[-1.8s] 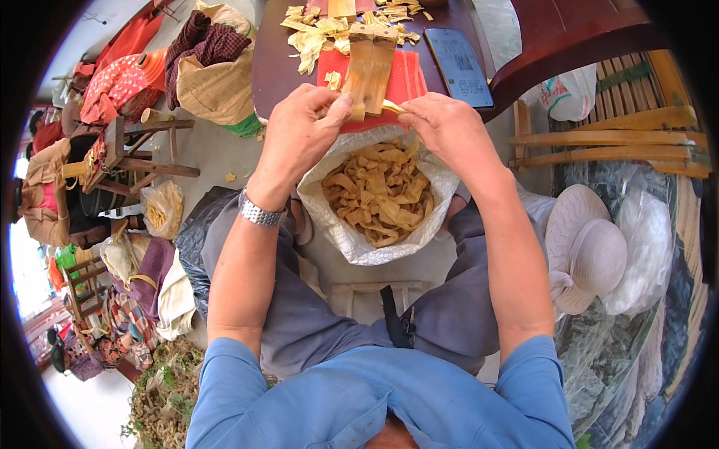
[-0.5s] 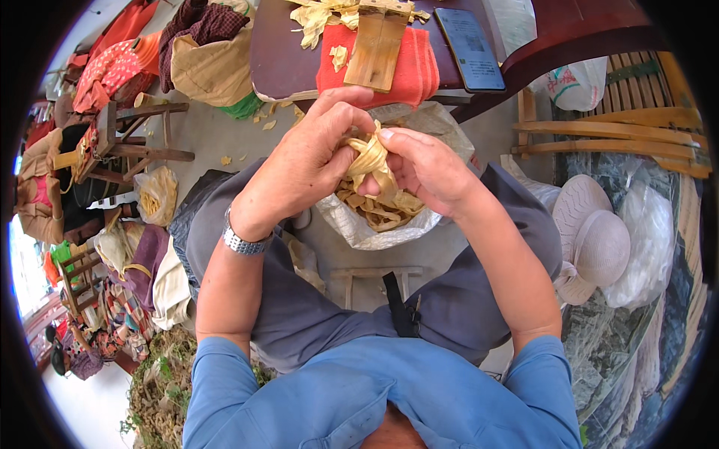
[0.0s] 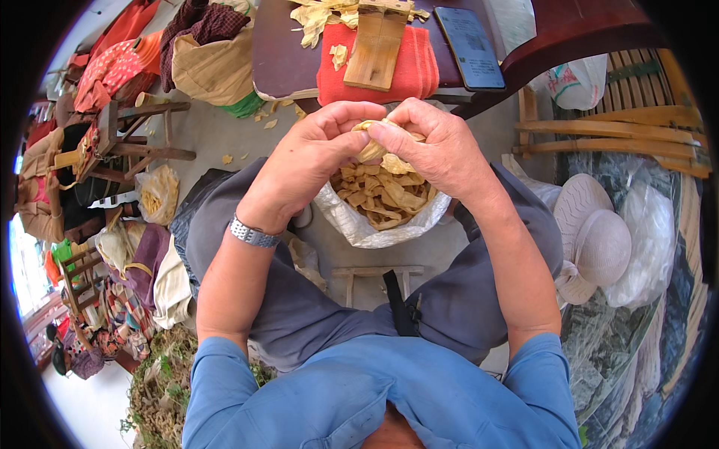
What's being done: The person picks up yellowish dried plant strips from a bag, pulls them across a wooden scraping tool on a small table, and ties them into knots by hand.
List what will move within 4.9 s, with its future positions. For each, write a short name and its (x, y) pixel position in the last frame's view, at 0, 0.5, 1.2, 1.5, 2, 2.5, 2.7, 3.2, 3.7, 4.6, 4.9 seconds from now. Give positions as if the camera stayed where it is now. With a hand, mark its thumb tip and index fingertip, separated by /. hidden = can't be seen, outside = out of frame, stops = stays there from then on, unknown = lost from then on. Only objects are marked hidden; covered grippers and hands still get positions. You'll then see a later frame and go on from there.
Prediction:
long yellowish dried plant strip: (380, 137) (398, 134) (380, 147) (381, 181) (388, 200) (385, 49) (386, 58) (452, 94) (388, 296) (409, 246) (446, 241)
left hand: (367, 140)/(383, 116) (384, 133)/(376, 125) (348, 132)/(341, 151) (389, 178)/(382, 143) (373, 251)/(364, 246) (353, 44)/(357, 38) (358, 55)/(356, 47) (360, 87)/(374, 135) (382, 262)/(428, 279) (402, 284)/(400, 281) (421, 274)/(415, 270)
right hand: (377, 132)/(383, 132) (414, 118)/(399, 126) (408, 149)/(421, 152) (372, 163)/(387, 158) (382, 239)/(406, 241) (415, 65)/(411, 47) (411, 67)/(415, 62) (452, 57)/(445, 57) (364, 366)/(363, 363) (413, 245)/(413, 251) (454, 241)/(451, 252)

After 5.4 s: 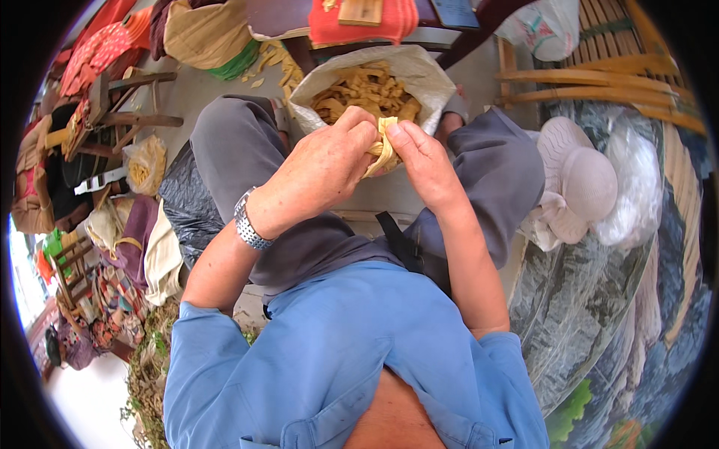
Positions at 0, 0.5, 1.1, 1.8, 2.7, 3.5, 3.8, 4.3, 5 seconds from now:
long yellowish dried plant strip: (383, 146) (347, 124) (370, 86) (354, 85) (368, 165) outside (382, 4) (456, 61) (392, 188)
left hand: (362, 155)/(369, 144) (335, 121)/(344, 95) (355, 88)/(353, 67) (323, 73)/(329, 84) (359, 185)/(325, 181) outside (337, 1)/outside (348, 117)/(375, 143) (366, 129)/(401, 132)
right hand: (393, 126)/(383, 140) (348, 108)/(346, 133) (382, 74)/(365, 85) (381, 87)/(384, 101) (387, 178)/(407, 161) outside (396, 12)/(404, 14) (468, 51)/(437, 33) (391, 251)/(386, 233)

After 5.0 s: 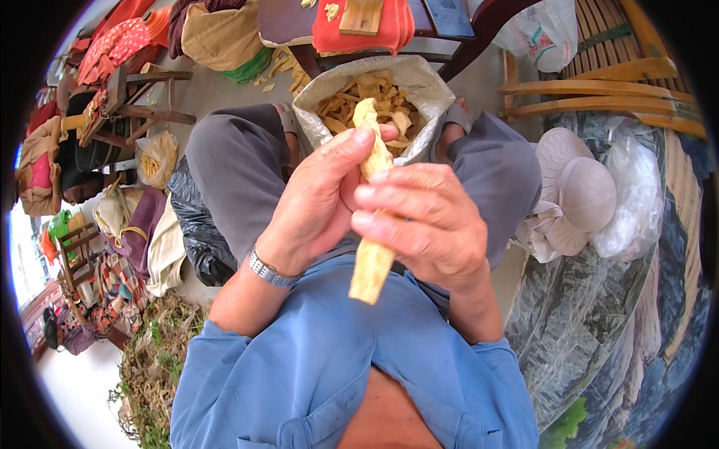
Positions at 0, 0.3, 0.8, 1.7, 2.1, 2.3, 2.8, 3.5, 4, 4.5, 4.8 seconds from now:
long yellowish dried plant strip: (376, 180) (372, 193) (385, 182) (398, 161) (397, 156) (387, 152) (355, 146) (408, 191) (345, 133) outside outside
left hand: (357, 126)/(392, 132) (381, 156)/(397, 154) (364, 215)/(377, 205) (369, 159)/(383, 155) (382, 141)/(383, 146) (378, 147)/(382, 143) (307, 133)/(313, 123) (362, 266)/(341, 257) (317, 144)/(315, 141) outside outside
right hand: (371, 238)/(365, 217) (359, 260)/(346, 248) (395, 151)/(377, 162) (396, 173)/(390, 165) (418, 141)/(392, 161) (398, 149)/(380, 163) (387, 169)/(391, 170) (371, 261)/(397, 249) (368, 153)/(388, 145) (397, 6)/outside (392, 4)/(391, 0)

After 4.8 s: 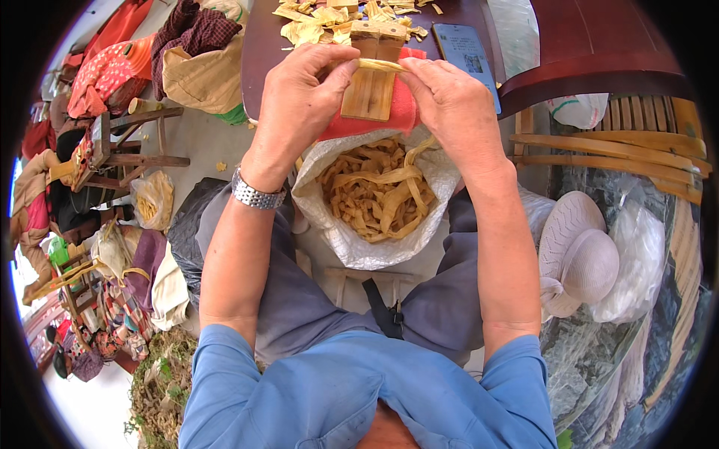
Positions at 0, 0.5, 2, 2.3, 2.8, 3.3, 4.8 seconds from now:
long yellowish dried plant strip: (382, 65) (412, 74) (366, 125) (394, 105) (369, 147) (381, 133) (403, 65)
left hand: (353, 66)/(353, 54) (341, 79)/(344, 65) (339, 87)/(357, 73) (357, 93)/(362, 82) (362, 109)/(349, 121) (333, 90)/(355, 100) (360, 72)/(360, 70)
right hand: (410, 77)/(409, 67) (411, 86)/(408, 96) (357, 136)/(363, 111) (370, 111)/(363, 124) (350, 163)/(358, 161) (368, 147)/(374, 153) (392, 76)/(395, 61)

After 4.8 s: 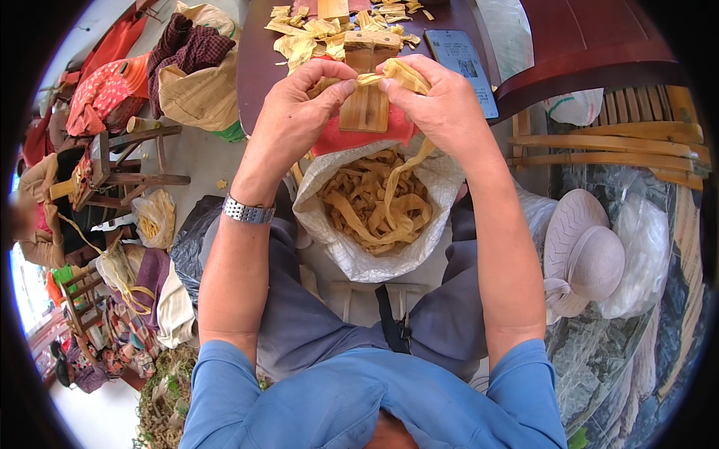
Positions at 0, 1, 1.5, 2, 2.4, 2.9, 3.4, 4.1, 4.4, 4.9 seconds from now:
long yellowish dried plant strip: (395, 75) (402, 114) (406, 174) (360, 320) (236, 340) (383, 405) (364, 424) (374, 344) (409, 328) (392, 319)
left hand: (353, 85)/(353, 83) (347, 105)/(347, 100) (380, 156)/(395, 168) (375, 274)/(389, 287) outside outside/(353, 448) (346, 403)/(445, 376) (391, 330)/(403, 309) (391, 357)/(397, 342) (374, 355)/(374, 350)
right hand: (385, 87)/(387, 71) (375, 124)/(373, 112) (404, 116)/(390, 122) (364, 309)/(352, 263) (345, 334)/(339, 312) (407, 215)/(417, 210) (425, 328)/(451, 302) (369, 390)/(366, 392) (373, 380)/(376, 374) (360, 363)/(362, 343)

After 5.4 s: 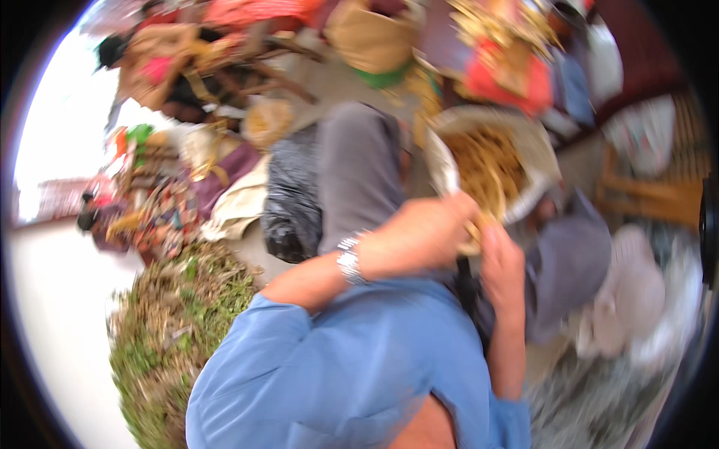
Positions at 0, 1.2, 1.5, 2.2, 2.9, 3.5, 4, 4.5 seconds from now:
long yellowish dried plant strip: (477, 227) (475, 224) (496, 228) (455, 211) (452, 215) (480, 255) (530, 186) (468, 228)
left hand: (461, 237)/(469, 221) (474, 219)/(477, 207) (488, 228)/(483, 220) (432, 181)/(432, 199) (436, 217)/(445, 192) (432, 297)/(419, 285) (495, 283)/(506, 257) (425, 238)/(408, 249)
right hand: (488, 231)/(478, 225) (490, 221)/(485, 226) (520, 218)/(506, 229) (483, 230)/(483, 243) (456, 236)/(468, 237) (450, 298)/(476, 299) (540, 208)/(518, 231) (529, 171)/(529, 189)

